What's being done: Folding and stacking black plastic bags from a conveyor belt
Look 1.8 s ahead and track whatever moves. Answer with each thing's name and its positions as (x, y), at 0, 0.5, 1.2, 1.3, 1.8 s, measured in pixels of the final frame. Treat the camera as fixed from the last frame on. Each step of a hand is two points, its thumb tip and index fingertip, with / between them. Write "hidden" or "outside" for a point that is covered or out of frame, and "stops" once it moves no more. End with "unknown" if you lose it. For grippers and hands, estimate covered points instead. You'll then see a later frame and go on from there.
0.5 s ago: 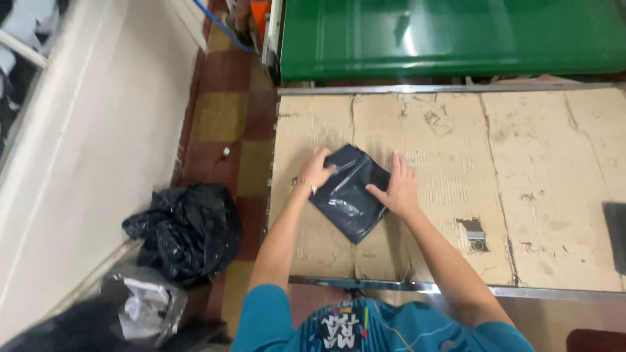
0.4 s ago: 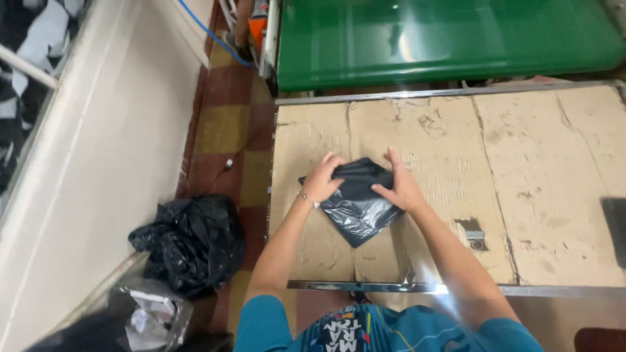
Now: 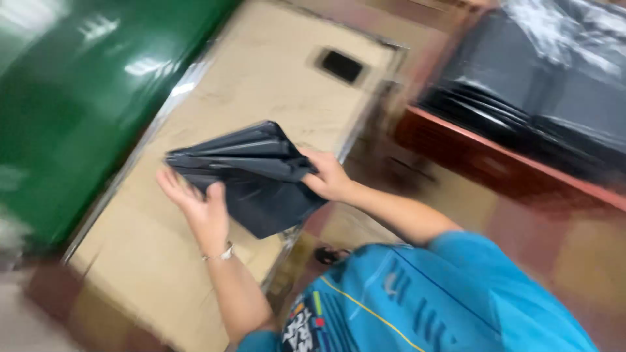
folded black plastic bag: (254, 179) outside outside outside outside
left hand: (226, 181)/(169, 176) (560, 98)/(541, 102) (617, 141)/(608, 91) (612, 142)/(605, 92) (498, 207)/(516, 143)
right hand: (298, 176)/(293, 155) outside (582, 52)/(577, 24) (580, 54)/(575, 28) outside/(594, 82)

